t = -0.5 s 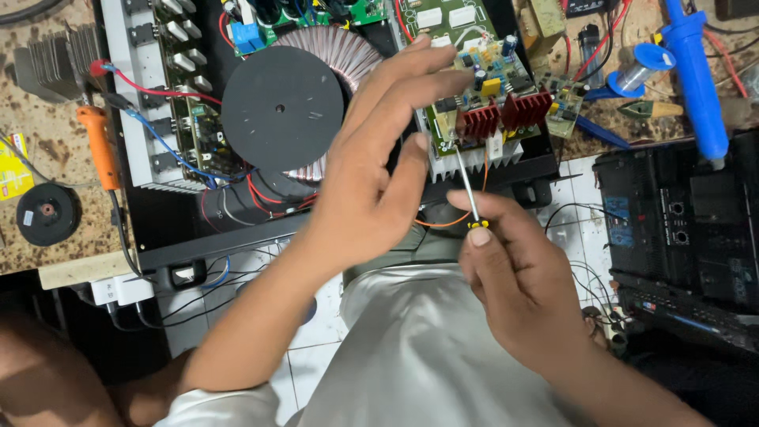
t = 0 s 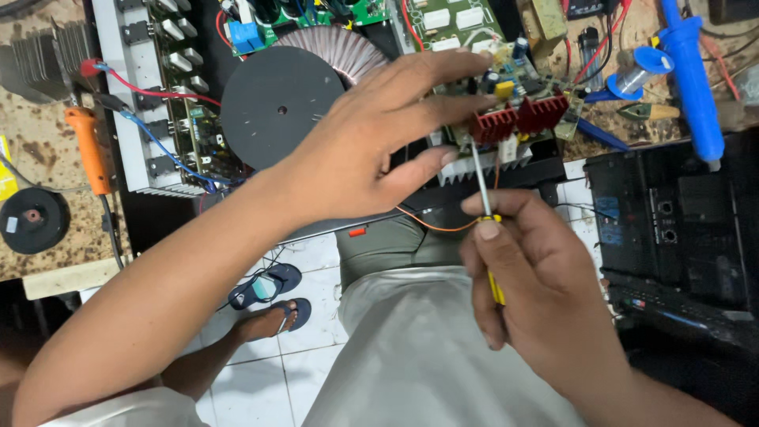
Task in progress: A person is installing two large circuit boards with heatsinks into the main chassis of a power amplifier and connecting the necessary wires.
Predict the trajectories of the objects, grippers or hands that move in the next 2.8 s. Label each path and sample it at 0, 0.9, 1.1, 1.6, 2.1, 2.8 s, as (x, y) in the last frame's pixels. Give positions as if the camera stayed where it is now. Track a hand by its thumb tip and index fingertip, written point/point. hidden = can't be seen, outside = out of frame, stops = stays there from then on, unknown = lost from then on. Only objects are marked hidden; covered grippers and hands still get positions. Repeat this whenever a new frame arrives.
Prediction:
yellow and black screwdriver: (489, 218) (474, 216) (470, 213) (484, 277) (592, 169) (713, 176)
green circuit board assembly with red heatsinks: (492, 83) (457, 106) (454, 103) (470, 89) (507, 55) (544, 75)
left hand: (453, 142)/(490, 105) (432, 138)/(470, 134) (410, 132)/(461, 120) (424, 128)/(468, 121) (465, 111)/(487, 90) (525, 144)/(552, 119)
right hand: (485, 222)/(469, 212) (466, 213)/(442, 216) (463, 217)/(442, 221) (482, 288)/(456, 251) (550, 171)/(575, 164) (626, 178)/(687, 173)

